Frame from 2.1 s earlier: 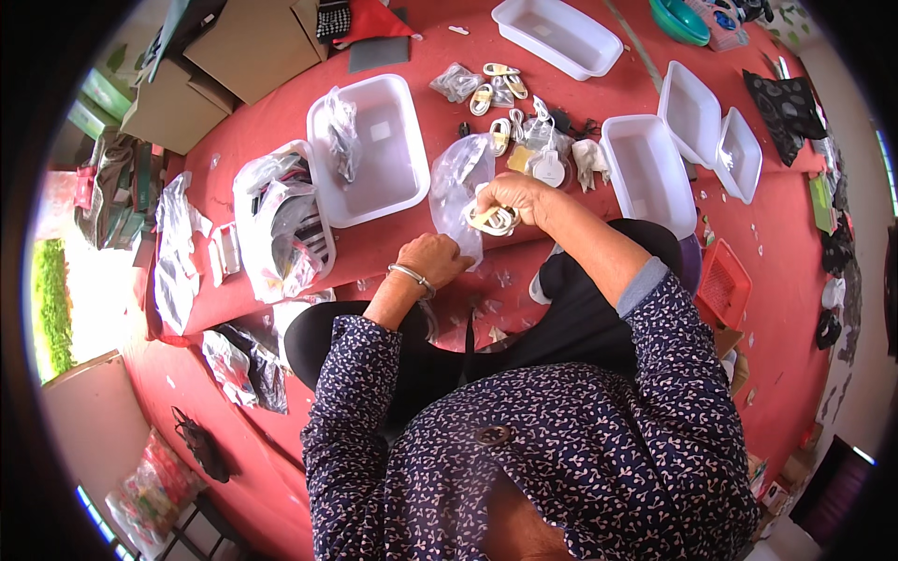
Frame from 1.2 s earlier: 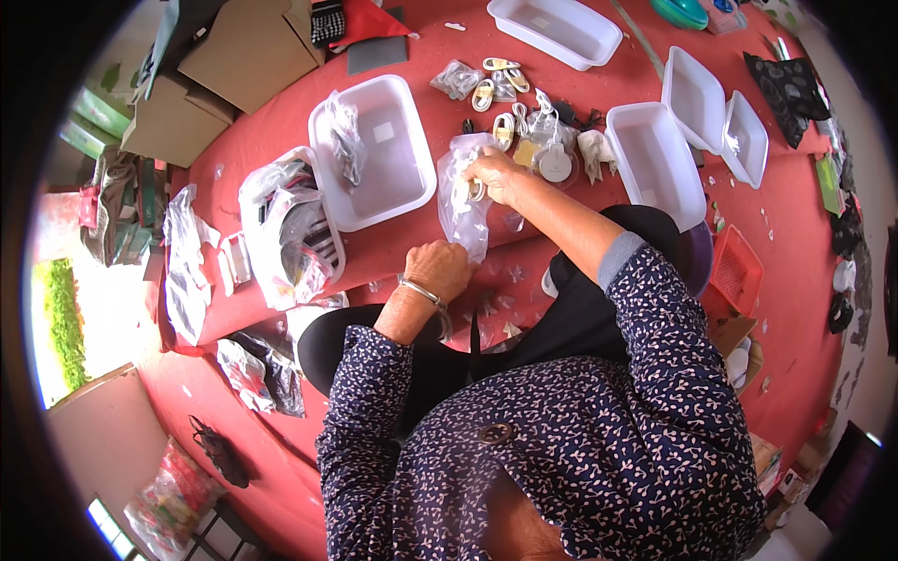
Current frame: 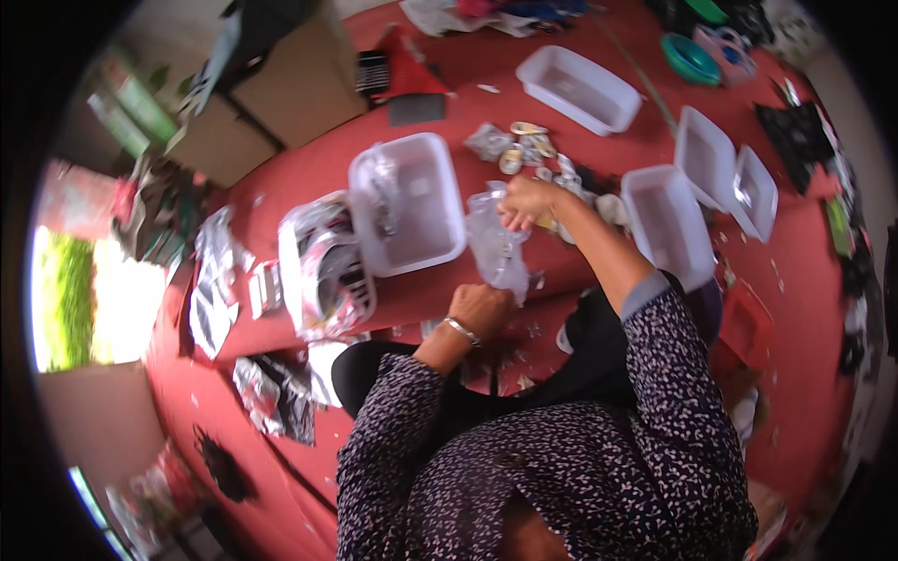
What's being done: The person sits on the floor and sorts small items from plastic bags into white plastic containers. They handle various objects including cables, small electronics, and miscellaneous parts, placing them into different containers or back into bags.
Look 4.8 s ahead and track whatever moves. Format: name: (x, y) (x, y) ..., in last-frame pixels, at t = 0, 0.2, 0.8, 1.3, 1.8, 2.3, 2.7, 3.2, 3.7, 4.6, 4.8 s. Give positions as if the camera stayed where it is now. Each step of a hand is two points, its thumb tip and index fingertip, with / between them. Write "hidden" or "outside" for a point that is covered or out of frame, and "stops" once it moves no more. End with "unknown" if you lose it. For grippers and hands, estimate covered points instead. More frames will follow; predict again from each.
small clear packet of cable: (487, 142) (487, 142) (484, 147) (496, 124) (506, 170) (513, 160) (528, 194) (528, 217) (515, 176) (517, 210) (515, 260)
coiled white cable with yellow band: (511, 160) (511, 160) (511, 160) (511, 160) hidden hidden hidden hidden hidden (507, 233) (509, 269)
coiled white cable with yellow band: (532, 195) (532, 195) (532, 195) (532, 195) (532, 195) (532, 195) hidden hidden hidden (510, 247) (513, 277)
left hand: (511, 305)/(498, 308) (519, 301)/(503, 304) (522, 309)/(512, 306) (517, 314)/(508, 303) (515, 309)/(510, 305) (515, 309)/(515, 294) (513, 309)/(514, 297) (511, 308)/(513, 296) (510, 309)/(512, 297) (512, 302)/(504, 303) (513, 309)/(504, 308)
right hand: (499, 211)/(502, 216) (562, 142)/(562, 149) (499, 152)/(476, 130) (502, 132)/(501, 119) (515, 165)/(506, 162) (526, 162)/(530, 154) (547, 193)/(537, 192) (539, 208)/(537, 205) (529, 181)/(528, 171) (518, 210)/(501, 212) (510, 242)/(497, 243)

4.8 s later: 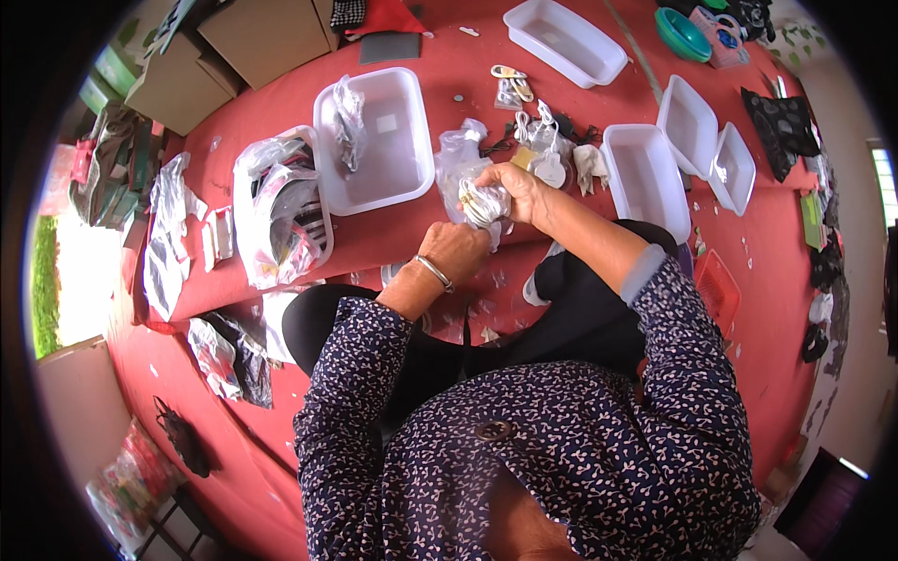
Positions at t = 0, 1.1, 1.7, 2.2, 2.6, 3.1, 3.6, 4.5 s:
translucent plastic bag: (459, 175) (464, 197) (471, 195) (480, 202) (489, 183) (486, 179) (486, 179) (487, 186)
small clear packet of cable: (485, 196) (468, 188) hidden hidden hidden hidden hidden hidden
coiled white cable with yellow band: (483, 215) (465, 207) hidden hidden hidden hidden hidden hidden
round wireless charger with white cord: (551, 173) (551, 173) (551, 173) (551, 173) (551, 173) (545, 184) (541, 154) (550, 123)
yellow item in clear packet: (523, 157) (523, 157) (523, 157) (523, 157) (523, 157) (523, 157) (522, 146) (549, 147)
left hand: (482, 250)/(472, 249) (469, 272)/(468, 270) (476, 274)/(472, 265) (470, 262)/(452, 256) (491, 237)/(479, 232) (494, 232)/(483, 227) (493, 226)/(482, 221) (488, 221)/(475, 214)
right hand: (480, 178)/(466, 180) (461, 175)/(454, 164) (481, 160)/(478, 153) (459, 145)/(458, 120) (522, 99)/(528, 110) (535, 119)/(538, 114) (550, 84)/(552, 88) (546, 46)/(543, 54)

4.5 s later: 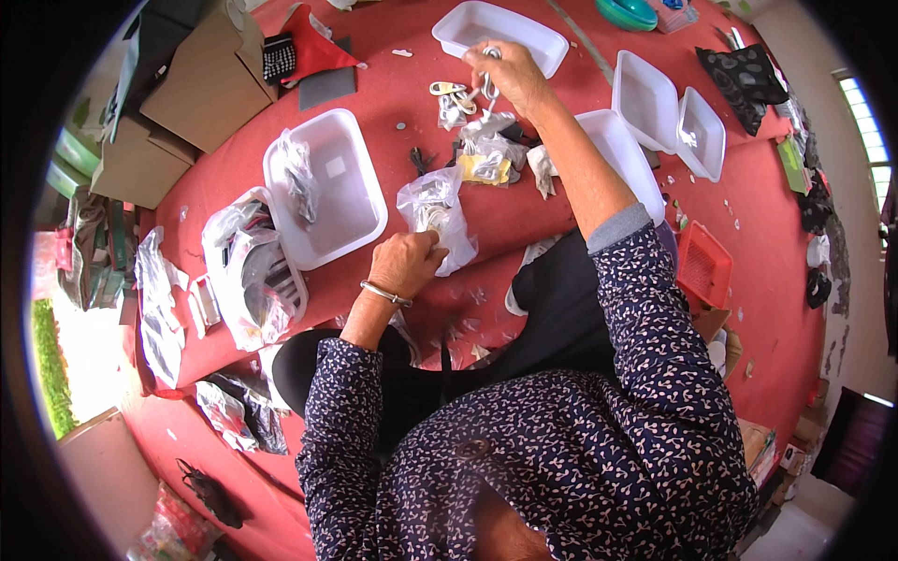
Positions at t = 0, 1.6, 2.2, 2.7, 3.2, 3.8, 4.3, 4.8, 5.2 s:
translucent plastic bag: (436, 217) (436, 220) (440, 217) (438, 218) (437, 220) (437, 219) (439, 219) (447, 246) (447, 246)
round wireless charger with white cord: (485, 140) (413, 144) stops
crinkled clear packet of white cables: (491, 148) (491, 148) (491, 148) (491, 148) (491, 148) (492, 153) (525, 94) (441, 205) (416, 203)
left hand: (443, 253)/(431, 248) (447, 262)/(435, 260) (445, 262)/(431, 263) (444, 264)/(430, 263) (444, 267)/(430, 268) (445, 268)/(432, 269) (444, 253)/(431, 253) (420, 205)/(435, 214) (403, 211)/(424, 213)
right hand: (467, 58)/(467, 66) (508, 150)/(520, 138) (509, 141)/(516, 134) (495, 128)/(501, 127) (493, 133)/(492, 131) (490, 144)/(488, 142) (515, 72)/(509, 70) (423, 184)/(421, 181) (395, 185)/(405, 169)

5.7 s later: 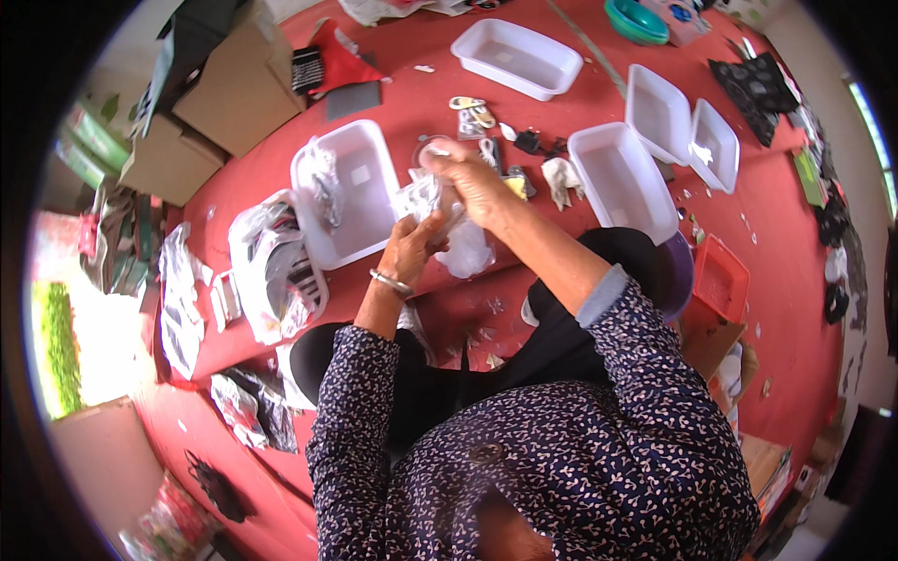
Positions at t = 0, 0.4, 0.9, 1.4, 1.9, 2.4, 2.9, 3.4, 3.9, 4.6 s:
translucent plastic bag: (466, 245) (466, 245) (466, 245) (458, 240) (457, 235) (452, 239) (446, 234) (446, 254) (452, 242) (444, 246)
crinkled clear packet of white cables: (425, 198) (429, 190) (434, 222) (476, 237) (458, 176) (447, 169) (462, 163) (437, 202) (461, 257) (453, 226)
left hand: (433, 214)/(441, 216) (444, 217)/(446, 231) (422, 267)/(413, 242) (450, 288)/(454, 269) (454, 299)/(462, 277) (424, 273)/(422, 273) (435, 276)/(431, 277) (440, 281)/(432, 283) (431, 280)/(427, 283) (431, 280)/(429, 284)
right hand: (428, 152)/(422, 153) (418, 190)/(418, 178) (426, 202)/(417, 212) (461, 226)/(462, 223) (450, 171)/(448, 165) (446, 162)/(440, 157) (462, 153)/(452, 138) (445, 180)/(422, 181) (443, 241)/(436, 244) (452, 199)/(450, 202)

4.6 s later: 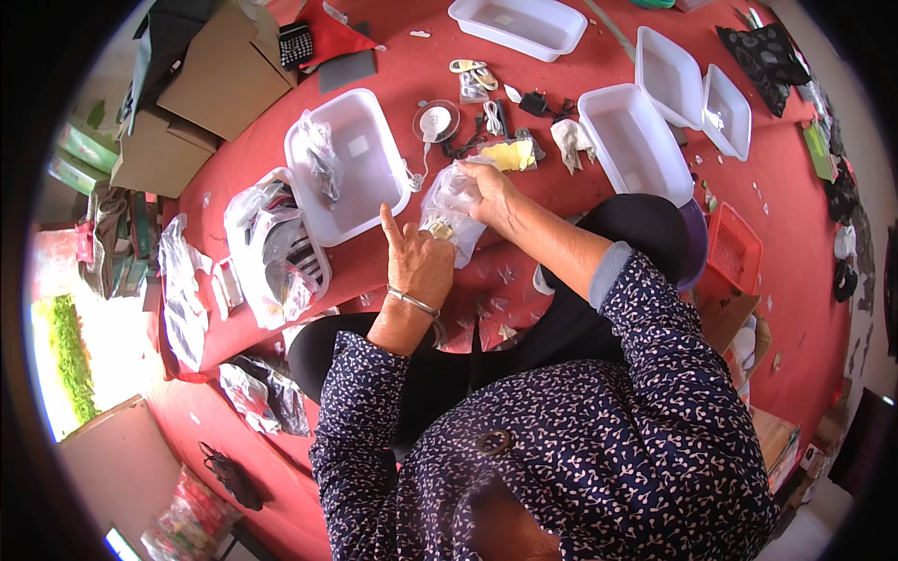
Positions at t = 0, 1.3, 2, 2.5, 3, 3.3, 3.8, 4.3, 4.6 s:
translucent plastic bag: (452, 213) (463, 202) (450, 196) (457, 182) (455, 179) (457, 183) stops
bundled white cable: (492, 116) (492, 116) (492, 116) (495, 120) (502, 103) (502, 103) (502, 98) (459, 49) (455, 49)
left hand: (439, 250)/(437, 254) (421, 238)/(420, 238) (437, 225)/(435, 221) (475, 239)/(461, 238) (481, 232)/(469, 232) (486, 235)/(473, 236) (491, 235)/(480, 232) (492, 242)/(482, 237) (493, 242)/(479, 238)
right hand: (458, 164)/(456, 166) (468, 137)/(469, 142) (423, 142)/(426, 144) (490, 118)/(500, 120) (512, 109)/(512, 112) (504, 100)/(511, 101) (504, 105)/(511, 99) (474, 63)/(473, 57) (470, 68)/(469, 59)

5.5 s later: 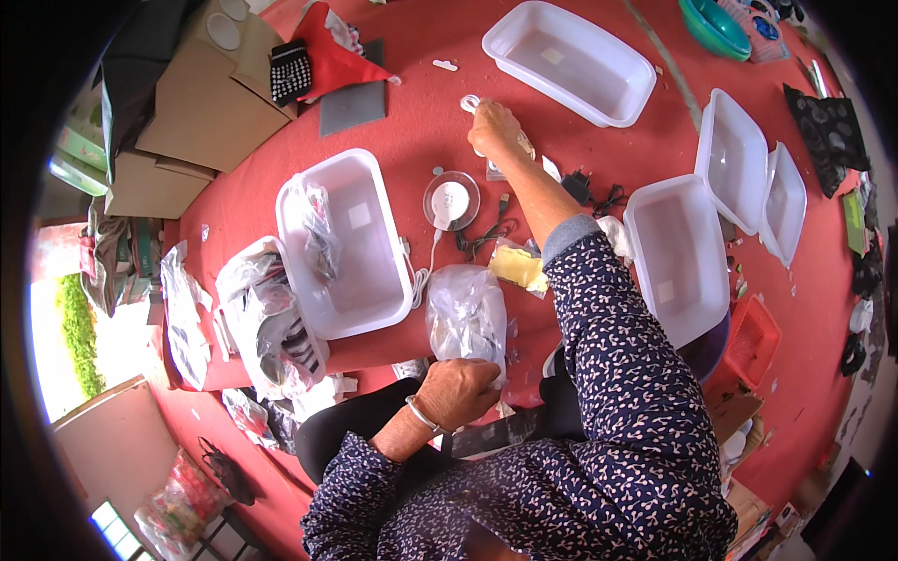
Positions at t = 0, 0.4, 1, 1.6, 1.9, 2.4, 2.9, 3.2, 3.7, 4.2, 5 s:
translucent plastic bag: (466, 317) (466, 319) (466, 319) (464, 318) (464, 318) (461, 319) (464, 324) (462, 337) (444, 360) (449, 348) (467, 347)
pair of coiled white cables with yellow bands: (519, 140) (527, 143) (517, 142) (489, 150) (479, 141) (479, 129) (594, 109) (578, 242) (468, 332) (475, 331) (453, 368)
bundled white cable: (471, 104) (483, 115) (483, 115) (483, 115) (483, 115) (467, 134) (590, 203) (528, 521) (411, 559) (448, 460) hidden
left hand: (495, 390)/(482, 385) (496, 391)/(485, 386) (495, 388)/(488, 385) (493, 388)/(486, 384) (492, 390)/(485, 387) (481, 394)/(476, 392) (463, 384)/(465, 374) (449, 371)/(444, 365) (476, 418)/(463, 409) (467, 419)/(453, 403) (437, 424)/(422, 414)
right hand: (480, 123)/(483, 114) (527, 138)/(525, 138) (513, 149)/(526, 134) (493, 158)/(506, 143) (479, 147)/(483, 142) (494, 133)/(487, 119) (563, 86)/(554, 71) (555, 211)/(547, 185) (452, 318)/(447, 305) (462, 313)/(460, 307) (473, 277)/(479, 242)

